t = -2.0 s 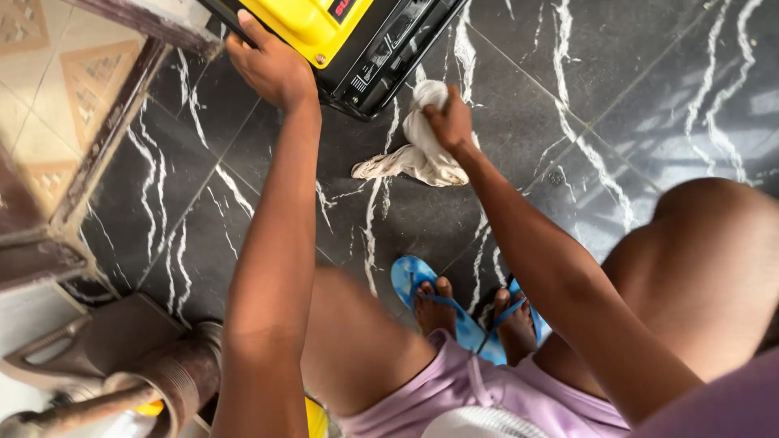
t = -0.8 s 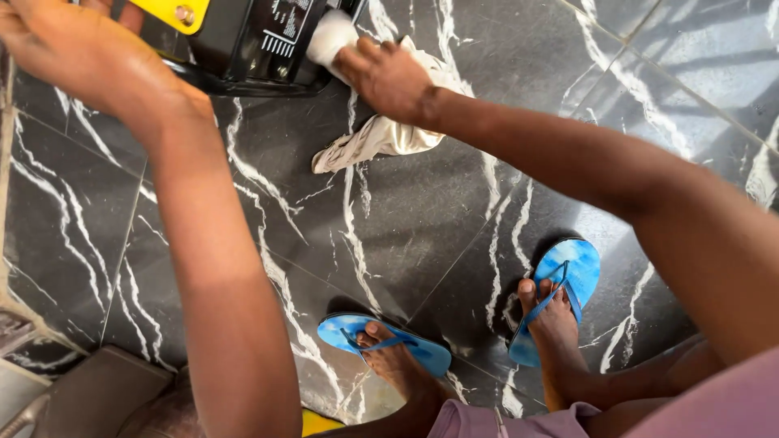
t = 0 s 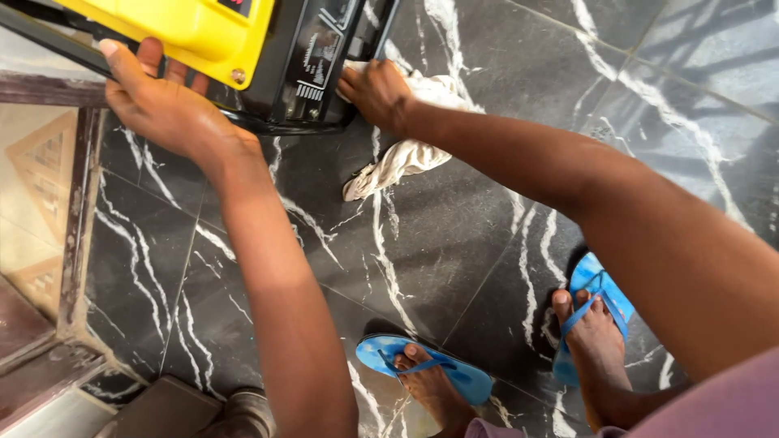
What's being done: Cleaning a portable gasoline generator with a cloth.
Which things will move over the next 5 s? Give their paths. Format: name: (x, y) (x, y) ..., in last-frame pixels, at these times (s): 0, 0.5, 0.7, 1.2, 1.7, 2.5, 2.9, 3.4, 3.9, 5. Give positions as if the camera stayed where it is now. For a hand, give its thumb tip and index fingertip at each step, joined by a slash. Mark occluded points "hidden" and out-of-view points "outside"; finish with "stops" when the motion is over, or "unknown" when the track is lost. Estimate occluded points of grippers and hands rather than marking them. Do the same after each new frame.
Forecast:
off-white cleaning cloth: (411, 148) (399, 142) (405, 129) (409, 123) (404, 125) (417, 62) (413, 49) (410, 39) (416, 43) (406, 158)
left hand: (103, 51)/(128, 49) (92, 39)/(126, 36) (97, 39)/(129, 39) (107, 38)/(139, 40) (107, 25)/(123, 32) (111, 18)/(136, 22) (113, 28)/(139, 36) (105, 40)/(140, 48) (117, 34)/(151, 45) (131, 30)/(149, 39)
right hand: (377, 93)/(343, 75) (364, 52)/(351, 21) (348, 42)/(352, 43) (360, 44)/(359, 34) (369, 39)/(353, 33) outside outside outside outside (378, 130)/(372, 109)

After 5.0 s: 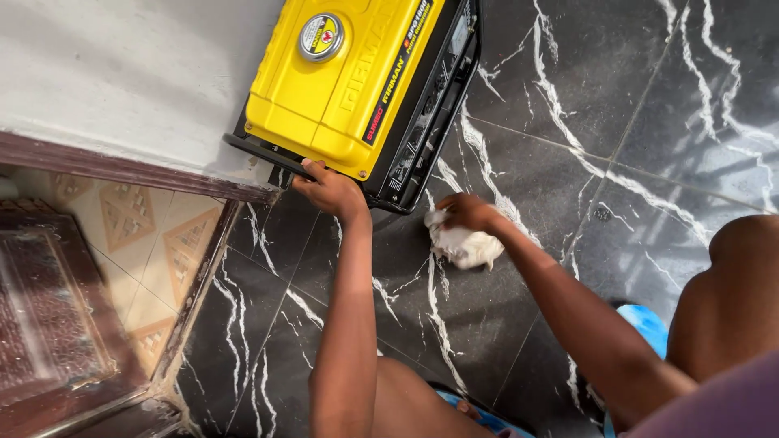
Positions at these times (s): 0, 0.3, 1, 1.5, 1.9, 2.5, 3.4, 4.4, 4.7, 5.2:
off-white cleaning cloth: (465, 243) (494, 147) (447, 201) (374, 236) (401, 180) (431, 137) (454, 23) (462, 51) (466, 37) (447, 80)
left hand: (303, 161)/(305, 166) (300, 154)/(292, 165) (437, 210)/(435, 201) (307, 171)/(296, 177) (284, 148)/(279, 164) (288, 153)/(286, 162) (284, 151)/(282, 157) (292, 157)/(291, 161) (292, 150)/(288, 154) (287, 150)/(286, 156)
right hand: (443, 222)/(437, 208) (475, 172)/(495, 159) (436, 206)/(457, 174) (374, 207)/(391, 195) (398, 132)/(413, 124) (437, 53)/(446, 50) outside outside outside (413, 36)/(434, 20)

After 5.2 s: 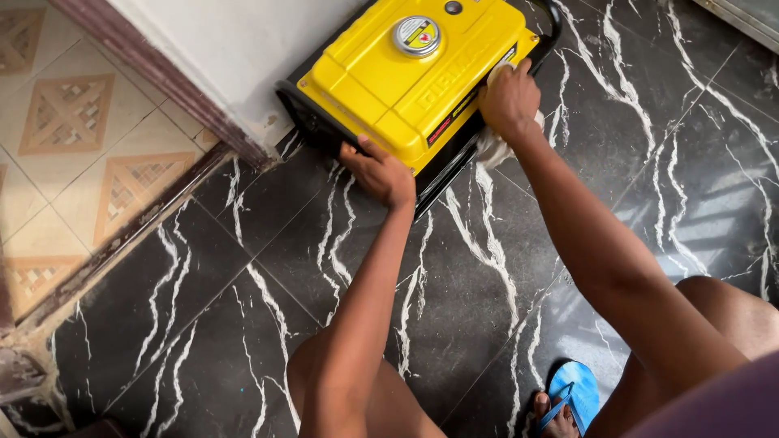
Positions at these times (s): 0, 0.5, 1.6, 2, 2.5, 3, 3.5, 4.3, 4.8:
off-white cleaning cloth: (497, 134) (456, 201) (418, 119) (408, 143) (383, 161) (344, 161) (221, 98) (280, 97) (302, 106)
left hand: (361, 137)/(347, 141) (363, 132)/(341, 139) (342, 134)/(341, 135) (341, 136)/(336, 136) (347, 130)/(339, 129) (319, 127)/(338, 111) (177, 82)/(177, 53) (328, 88)/(319, 90) (318, 70)/(322, 78)
right hand: (485, 90)/(506, 85) (436, 159)/(446, 144) (376, 113)/(360, 89) (389, 158)/(375, 134) (348, 107)/(361, 89) (402, 119)/(386, 63) (345, 148)/(344, 113) (337, 133)/(350, 118) (334, 139)/(349, 117)

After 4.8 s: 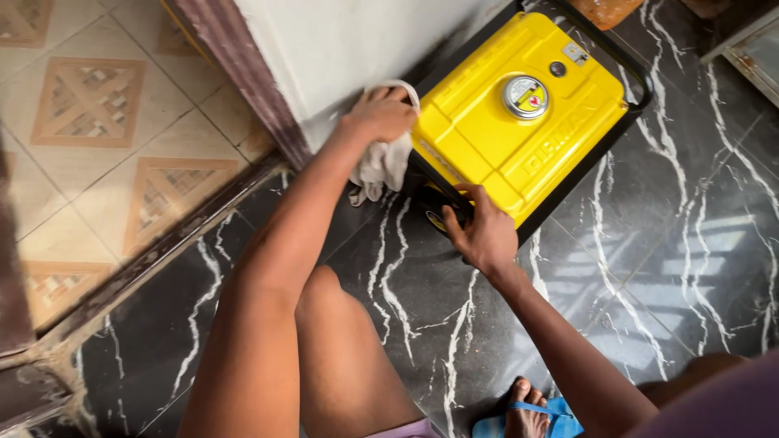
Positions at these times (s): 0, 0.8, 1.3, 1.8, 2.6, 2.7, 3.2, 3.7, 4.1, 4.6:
off-white cleaning cloth: (383, 148) outside (532, 66) outside outside outside outside outside (588, 57) (558, 74)
left hand: (410, 116)/(406, 120) outside/(365, 5) (491, 76)/(482, 83) (561, 62)/(518, 63) (408, 102)/(411, 135) (406, 102)/(417, 135) (399, 108)/(416, 145) (402, 108)/(414, 148) (429, 122)/(394, 145) (596, 185)/(552, 187)
right hand: (446, 209)/(461, 186) (533, 146)/(549, 78) outside outside (483, 14)/(481, 12) (480, 21)/(470, 15) outside outside (574, 84)/(558, 58) (533, 53)/(522, 23)

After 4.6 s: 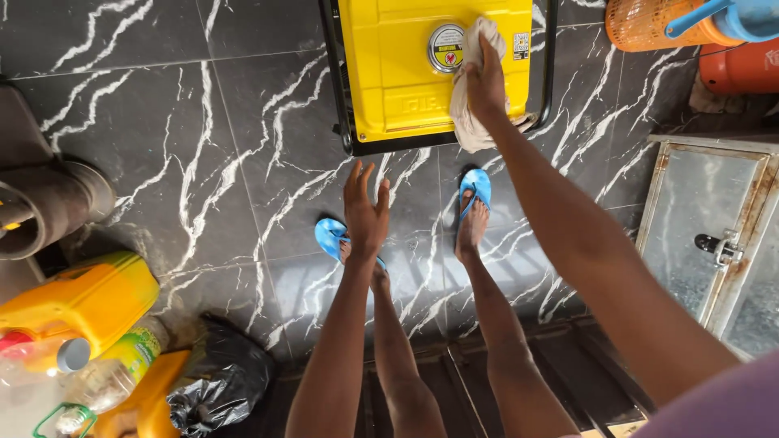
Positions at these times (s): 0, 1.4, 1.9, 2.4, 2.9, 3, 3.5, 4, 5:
off-white cleaning cloth: (475, 91) (546, 132) (392, 163) (443, 351) outside outside outside outside hidden
left hand: (387, 183)/(370, 165) (414, 209)/(410, 196) (408, 208)/(401, 194) (406, 318)/(405, 309) outside outside outside unknown
right hand: (472, 60)/(483, 29) (517, 137)/(537, 121) (399, 186)/(385, 159) (468, 379)/(453, 352) outside outside outside unknown

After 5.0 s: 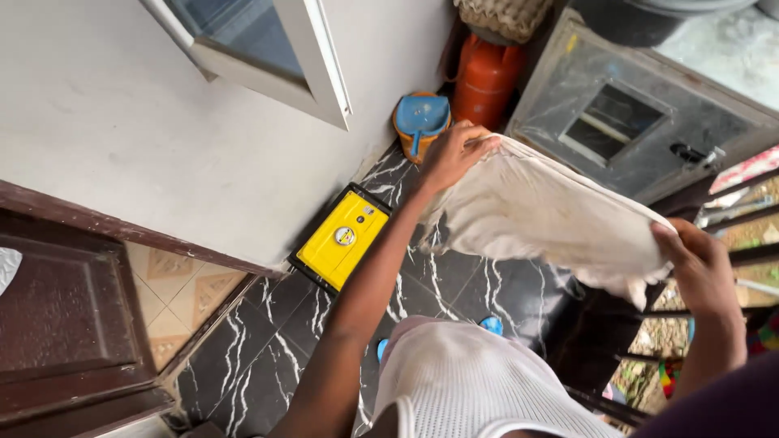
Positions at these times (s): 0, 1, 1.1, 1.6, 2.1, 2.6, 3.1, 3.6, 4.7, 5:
off-white cleaning cloth: (548, 217) (622, 423) outside outside outside outside outside outside hidden hidden
left hand: (496, 146)/(489, 145) (728, 388)/(723, 397) (730, 418)/(719, 421) outside outside outside outside outside (474, 342)/(470, 337) (418, 282)/(408, 233)
right hand: (649, 233)/(641, 236) outside outside outside outside outside outside outside outside (524, 364)/(590, 360)

